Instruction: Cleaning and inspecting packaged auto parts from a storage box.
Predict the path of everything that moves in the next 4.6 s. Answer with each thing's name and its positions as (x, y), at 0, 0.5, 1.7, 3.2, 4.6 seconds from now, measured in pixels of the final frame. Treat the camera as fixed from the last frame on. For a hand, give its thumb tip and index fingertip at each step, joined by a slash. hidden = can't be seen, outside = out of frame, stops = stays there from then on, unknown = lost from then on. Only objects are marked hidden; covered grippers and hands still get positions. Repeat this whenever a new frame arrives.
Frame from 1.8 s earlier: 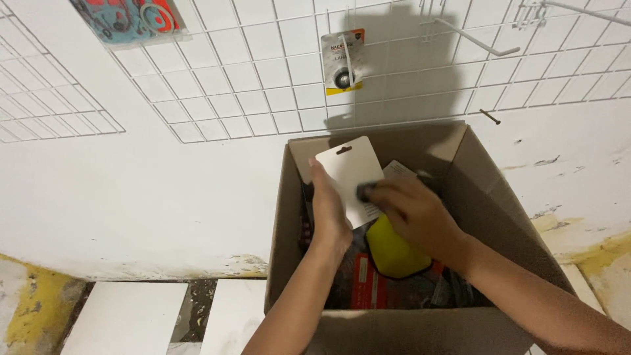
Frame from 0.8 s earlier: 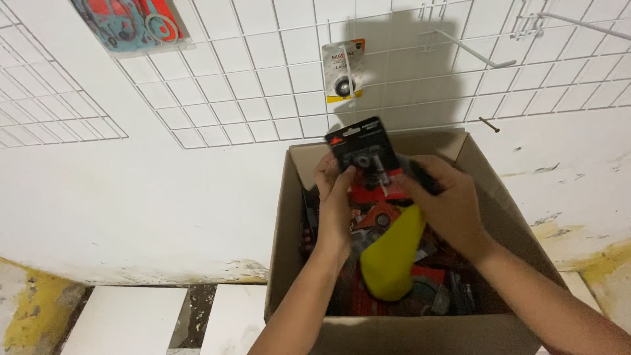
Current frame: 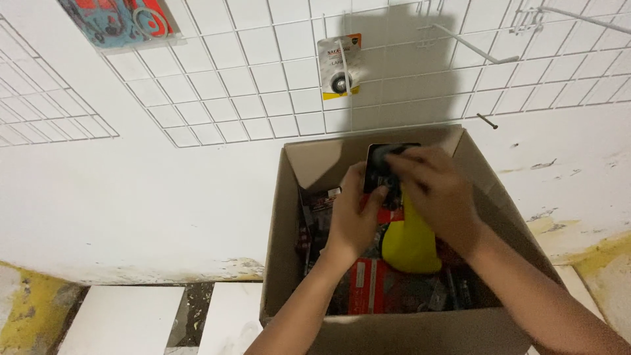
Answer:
black and red repair kit blister pack: (385, 177) (381, 178) (344, 180) (367, 182) (349, 169)
yellow and gray cleaning cloth: (409, 240) (406, 238) (389, 258) (394, 262) (394, 268)
left hand: (384, 184)/(380, 165) (371, 182)/(368, 167) (307, 153)/(314, 164) (346, 158)/(339, 166) (296, 154)/(335, 146)
right hand: (399, 169)/(387, 162) (410, 163)/(400, 161) (384, 203)/(369, 198) (380, 195)/(376, 190) (381, 210)/(367, 204)

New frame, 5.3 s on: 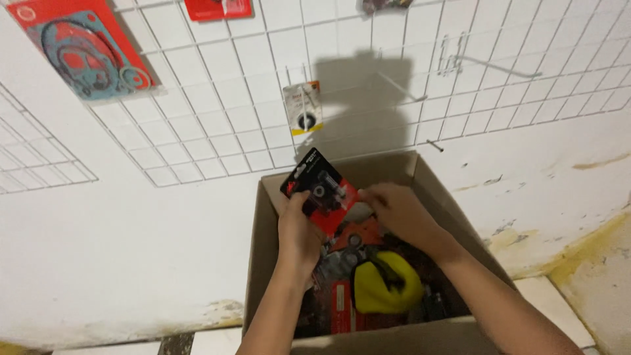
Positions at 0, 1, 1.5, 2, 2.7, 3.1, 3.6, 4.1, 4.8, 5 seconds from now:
black and red repair kit blister pack: (320, 191) (524, 133) (523, 124) (498, 125) (455, 102) (443, 95) (446, 78) (453, 89) (453, 84) (453, 82)
left hand: (308, 174)/(295, 184) (486, 141)/(481, 138) (487, 131)/(481, 128) (464, 132)/(463, 126) (427, 105)/(430, 101) (417, 98)/(417, 96) (413, 110)/(410, 102) (430, 99)/(423, 94) (424, 97)/(419, 101) (423, 104)/(421, 101)
right hand: (368, 197)/(365, 206) (550, 148)/(545, 137) (551, 135)/(548, 125) (523, 139)/(517, 129) (469, 107)/(474, 101) (455, 101)/(461, 95) (479, 89)/(490, 79) (468, 89)/(470, 84) (471, 89)/(477, 86) (469, 92)/(475, 89)

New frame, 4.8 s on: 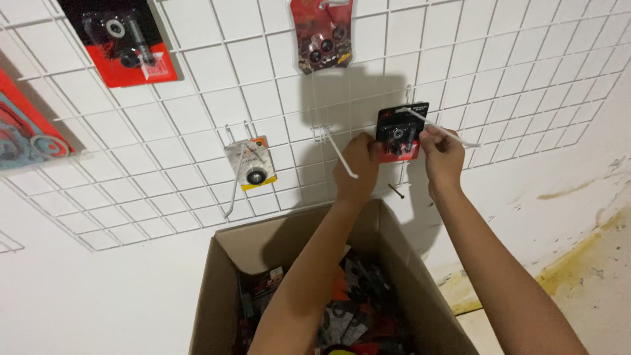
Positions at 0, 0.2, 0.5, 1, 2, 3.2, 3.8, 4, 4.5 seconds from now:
yellow and gray cleaning cloth: (340, 352) (340, 352) (340, 352) (340, 352) (326, 339) (357, 336) (340, 324) (346, 331) (286, 343)
gray and orange pack of ring seals: (340, 316) (340, 316) (340, 316) (340, 316) (293, 317) (326, 320) (299, 256) (272, 273) (304, 308)
left hand: (375, 144)/(372, 146) (375, 151)/(373, 147) (369, 165)/(367, 162) (313, 279)/(311, 267) (284, 271)/(282, 260) (332, 290)/(326, 286) (278, 239)/(255, 252) (266, 246)/(251, 240) (309, 266)/(296, 244)
right hand: (422, 132)/(428, 128) (420, 135)/(426, 131) (422, 142)/(429, 134) (326, 306)/(329, 294) (330, 260)/(349, 237) (338, 275)/(347, 251) (344, 223)/(355, 217) (356, 241)/(365, 234) (334, 249)/(353, 253)

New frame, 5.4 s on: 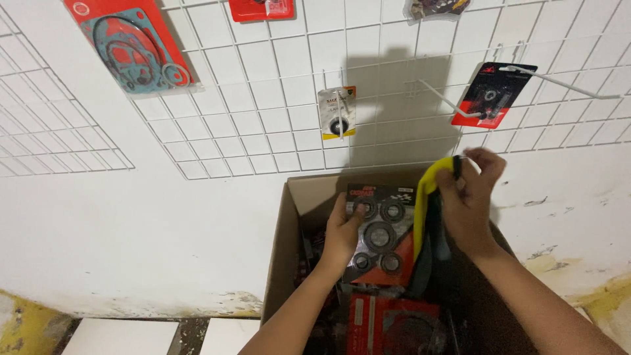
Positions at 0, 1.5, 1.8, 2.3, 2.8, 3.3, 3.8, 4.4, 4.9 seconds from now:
yellow and gray cleaning cloth: (429, 222) (413, 240) (417, 248) (425, 265) (425, 262) (425, 273) (421, 256) (416, 255) (417, 264)
gray and orange pack of ring seals: (379, 236) (389, 243) (391, 241) (390, 246) (388, 240) (391, 247) (382, 235) (370, 224) (367, 221)
left hand: (364, 207)/(354, 189) (380, 218)/(378, 198) (377, 219)/(381, 197) (378, 227)/(388, 206) (370, 215)/(375, 198) (378, 223)/(381, 204) (357, 212)/(364, 194) (344, 202)/(340, 179) (341, 200)/(340, 181)
right hand: (438, 174)/(446, 172) (396, 209)/(392, 192) (403, 203)/(387, 195) (387, 219)/(370, 206) (403, 201)/(393, 195) (392, 210)/(388, 200) (406, 199)/(398, 191) (403, 204)/(401, 193) (399, 214)/(395, 205)

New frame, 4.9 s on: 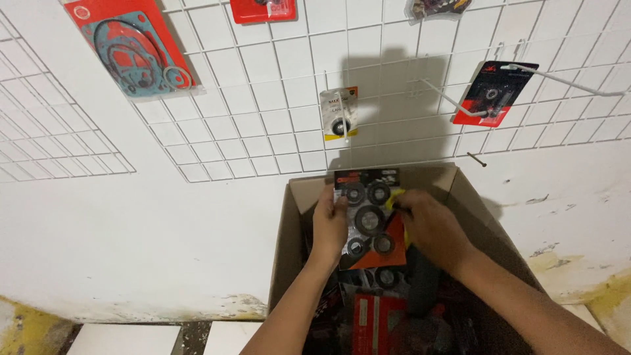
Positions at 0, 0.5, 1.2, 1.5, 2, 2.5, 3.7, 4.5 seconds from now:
yellow and gray cleaning cloth: (419, 261) (420, 273) (382, 228) (396, 261) (410, 293) (408, 293) (401, 289) (405, 265)
gray and orange pack of ring seals: (369, 219) (367, 218) (342, 202) (343, 200) (364, 207) (349, 199) (372, 198) (369, 208)
left hand: (343, 199)/(341, 180) (340, 199)/(338, 180) (312, 195)/(302, 182) (313, 199)/(305, 183) (334, 190)/(315, 187) (308, 196)/(336, 190) (333, 201)/(333, 197) (343, 193)/(342, 189)
right hand: (400, 212)/(396, 203) (397, 216)/(395, 207) (389, 238)/(381, 229) (383, 240)/(379, 231) (383, 229)/(380, 231) (378, 244)/(381, 229) (371, 236)/(365, 222) (385, 223)/(390, 207)

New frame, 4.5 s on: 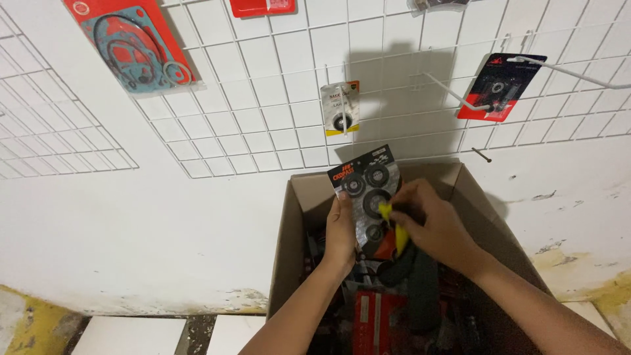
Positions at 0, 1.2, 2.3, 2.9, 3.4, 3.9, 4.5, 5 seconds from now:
yellow and gray cleaning cloth: (409, 261) (412, 261) (416, 278) (404, 275) (389, 272) (381, 282) (358, 263) (397, 258)
gray and orange pack of ring seals: (374, 203) (364, 197) (370, 220) (381, 247) (391, 228) (389, 229) (386, 239) (393, 238)
left hand: (348, 188)/(346, 184) (337, 184)/(335, 176) (346, 237)/(352, 214) (368, 278)/(369, 246) (373, 299)/(378, 249) (370, 300)/(369, 250) (377, 302)/(368, 251) (388, 305)/(380, 256)
right hand: (389, 218)/(394, 202) (400, 222)/(394, 209) (412, 266)/(408, 240) (404, 273)/(391, 247) (381, 265)/(368, 240) (371, 267)/(361, 241) (371, 280)/(362, 255) (391, 247)/(389, 223)

